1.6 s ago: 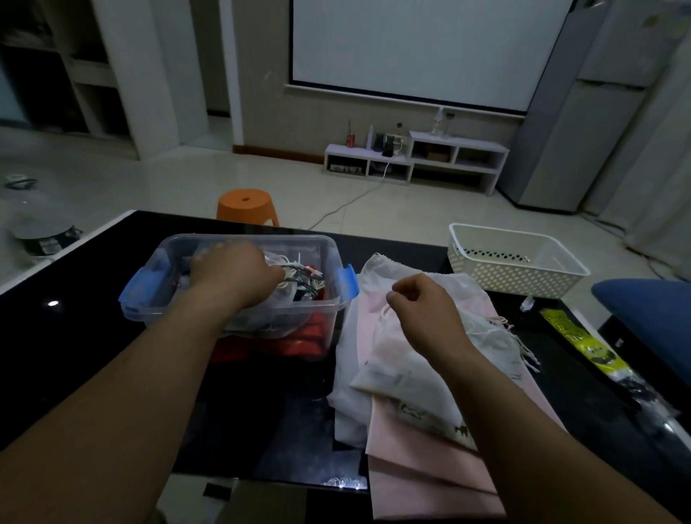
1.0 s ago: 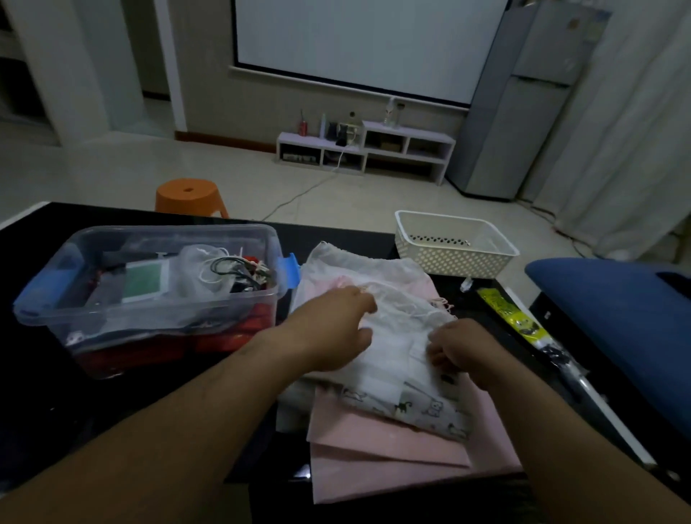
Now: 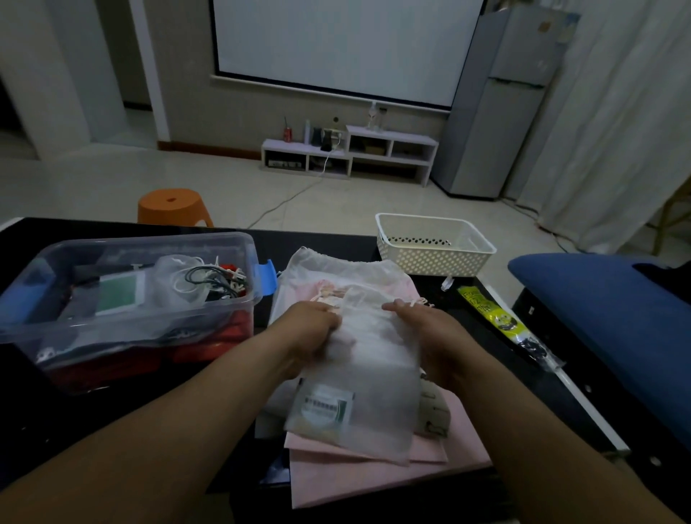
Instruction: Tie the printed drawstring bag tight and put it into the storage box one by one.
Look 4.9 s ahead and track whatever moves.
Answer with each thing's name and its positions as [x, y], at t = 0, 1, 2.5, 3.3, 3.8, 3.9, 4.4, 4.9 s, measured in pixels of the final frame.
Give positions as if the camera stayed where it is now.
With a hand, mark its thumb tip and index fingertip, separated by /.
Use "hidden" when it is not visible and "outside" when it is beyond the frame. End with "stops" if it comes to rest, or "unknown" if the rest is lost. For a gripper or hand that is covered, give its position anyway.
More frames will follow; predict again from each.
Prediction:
white drawstring bag with a green-labelled sachet: [358, 384] [367, 384] [376, 405] [377, 416] [373, 422] [376, 417] [384, 409] [383, 408]
left hand: [334, 325]/[342, 326] [336, 308]/[344, 314] [370, 284]/[384, 298] [346, 277]/[358, 284] [369, 280]/[381, 292] [376, 285]/[380, 300] [373, 319]/[364, 332] [366, 337]/[363, 343]
right hand: [396, 305]/[381, 310] [401, 306]/[390, 306] [378, 329]/[371, 334] [368, 332]/[369, 341] [356, 337]/[358, 350] [366, 334]/[360, 344] [374, 335]/[372, 336] [368, 336]/[369, 334]

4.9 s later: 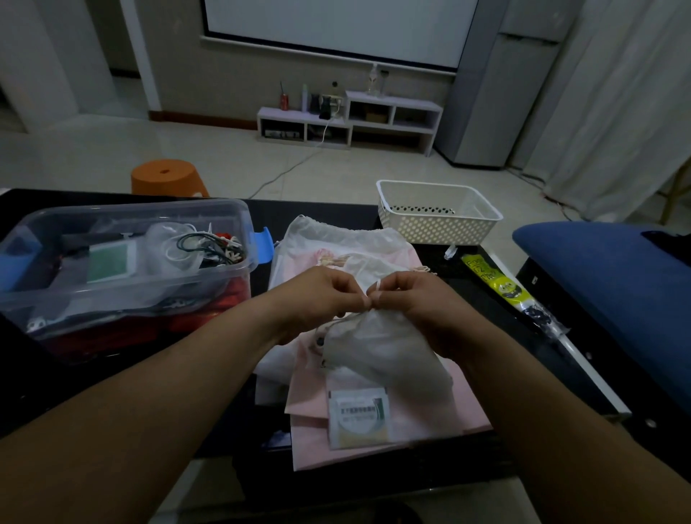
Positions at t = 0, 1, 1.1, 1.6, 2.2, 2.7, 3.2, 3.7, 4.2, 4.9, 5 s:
white drawstring bag with a green-labelled sachet: [384, 374] [378, 373] [379, 373] [379, 377] [369, 380] [371, 371] [374, 364] [371, 371] [318, 277] [136, 241] [136, 241]
left hand: [367, 304]/[364, 310] [374, 296]/[363, 312] [375, 295]/[366, 309] [365, 307]/[361, 306] [365, 302]/[368, 310] [371, 285]/[364, 299] [351, 283]/[349, 302] [358, 280]/[353, 289] [273, 266]/[279, 264] [138, 253]/[150, 260] [136, 254]/[149, 267]
right hand: [369, 303]/[370, 301] [373, 294]/[371, 293] [371, 295]/[370, 293] [368, 296]/[366, 298] [364, 298]/[364, 300] [375, 285]/[373, 290] [376, 287]/[375, 291] [357, 301]/[360, 307] [358, 231]/[355, 237] [186, 235]/[187, 229] [175, 238]/[170, 225]

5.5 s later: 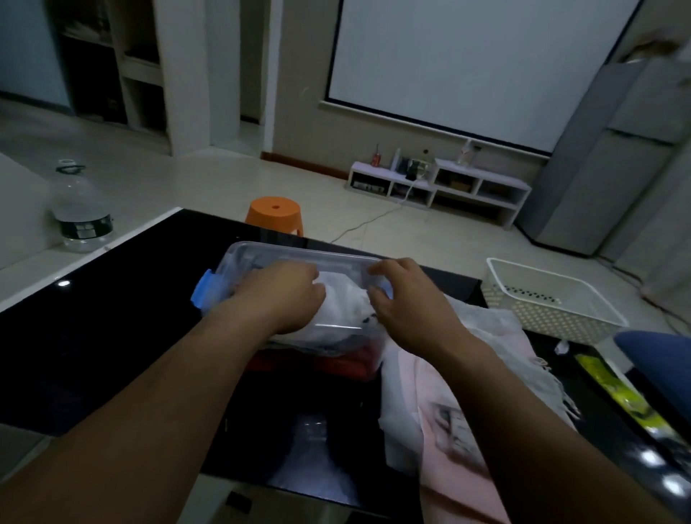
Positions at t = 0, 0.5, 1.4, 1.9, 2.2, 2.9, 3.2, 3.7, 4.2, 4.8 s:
white drawstring bag with a white packet: [541, 411] [541, 411] [550, 395] [545, 460] [548, 445] [547, 451] [538, 456] [541, 456] [557, 457] [562, 463]
left hand: [320, 280]/[314, 275] [482, 353]/[483, 337] [477, 376]/[470, 376] [484, 372]/[489, 370] [486, 347]/[499, 348] [477, 349]/[493, 357] [473, 344]/[492, 358] [454, 346]/[466, 369] [465, 334]/[477, 347] [518, 338]/[525, 353]
right hand: [373, 282]/[367, 267] [540, 374]/[526, 367] [542, 390]/[528, 385] [537, 383]/[523, 388] [539, 369]/[527, 366] [535, 364]/[515, 360] [530, 369]/[511, 365] [568, 385]/[573, 391] [560, 370]/[546, 374] [535, 348]/[516, 343]

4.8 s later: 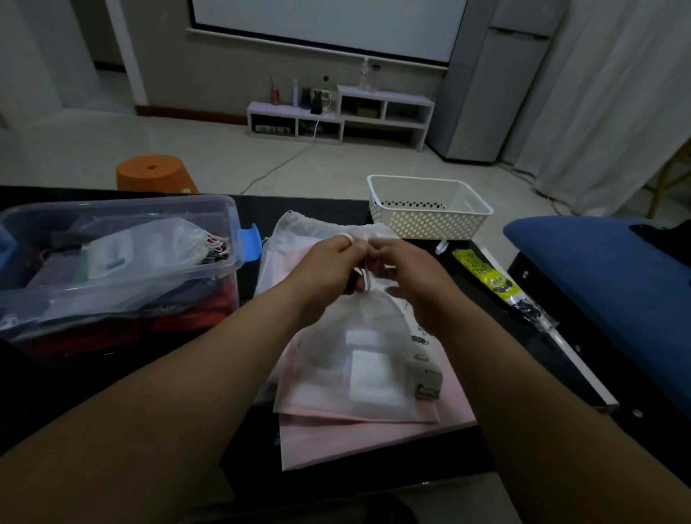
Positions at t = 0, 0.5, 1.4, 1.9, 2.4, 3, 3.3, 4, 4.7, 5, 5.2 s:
white drawstring bag with a white packet: [354, 354] [354, 362] [336, 395] [340, 385] [349, 378] [357, 380] [370, 382] [352, 383] [359, 368] [356, 363] [346, 357]
left hand: [362, 245]/[374, 259] [348, 245]/[359, 258] [343, 239]/[358, 260] [363, 269]/[353, 285] [347, 294]/[346, 306] [356, 294]/[356, 302] [356, 297]/[350, 308] [353, 290]/[360, 299] [348, 280]/[344, 296] [339, 289]/[330, 301] [340, 279]/[333, 293]
right hand: [378, 250]/[360, 251] [361, 284]/[351, 282] [343, 298]/[337, 308] [357, 296]/[351, 300] [354, 297]/[355, 297] [359, 288]/[357, 285] [358, 288]/[356, 285] [353, 288]/[352, 287] [365, 281]/[366, 289] [368, 285]/[369, 296] [355, 294]/[357, 305]

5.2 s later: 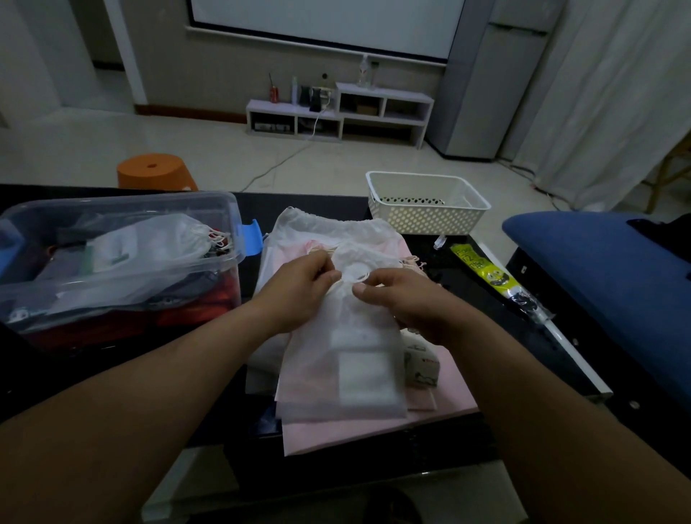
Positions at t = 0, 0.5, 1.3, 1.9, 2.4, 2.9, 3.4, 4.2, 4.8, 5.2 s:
white drawstring bag with a white packet: [345, 348] [343, 324] [279, 250] outside [79, 236] [99, 255] [118, 256] stops
left hand: [339, 272]/[333, 285] [332, 292]/[334, 300] [242, 240]/[258, 242] outside [45, 208]/[53, 206] [116, 252]/[113, 248] [142, 221]/[153, 240] [329, 270]/[321, 256] [321, 269]/[326, 268] [319, 281]/[330, 273]
right hand: [354, 286]/[356, 297] [383, 279]/[385, 288] [353, 214]/[342, 226] [124, 146]/[129, 135] [174, 225]/[185, 222] [144, 261]/[169, 260] [165, 208]/[165, 213] [403, 281]/[400, 284] [387, 277]/[382, 285] [366, 285]/[363, 291]

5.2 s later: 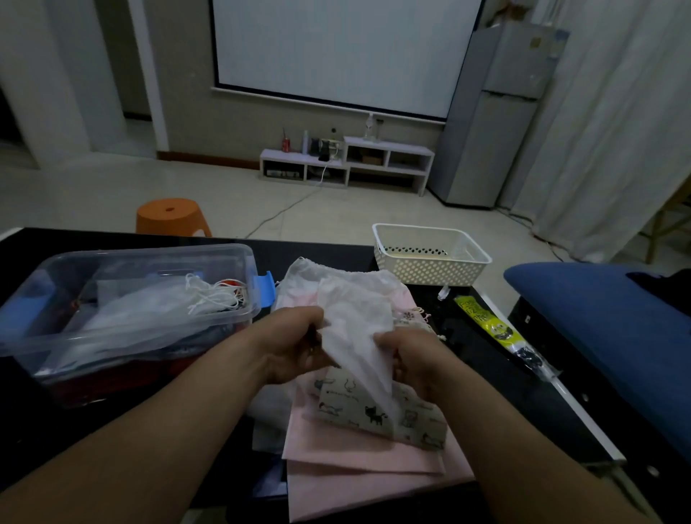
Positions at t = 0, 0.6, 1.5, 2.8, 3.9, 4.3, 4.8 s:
white drawstring bag with a small pink item: [358, 335] [356, 412] [358, 400] [386, 434] [370, 443] [362, 461] [356, 452]
left hand: [329, 335]/[339, 327] [329, 353]/[344, 347] [330, 315]/[341, 321] [376, 307]/[382, 323] [341, 293]/[355, 306] [347, 285]/[361, 294] [371, 325]/[359, 330]
right hand: [374, 339]/[370, 345] [385, 341]/[376, 353] [400, 321]/[385, 327] [385, 298]/[375, 306] [363, 341]/[357, 349] [345, 353]/[342, 362] [362, 355]/[355, 354]

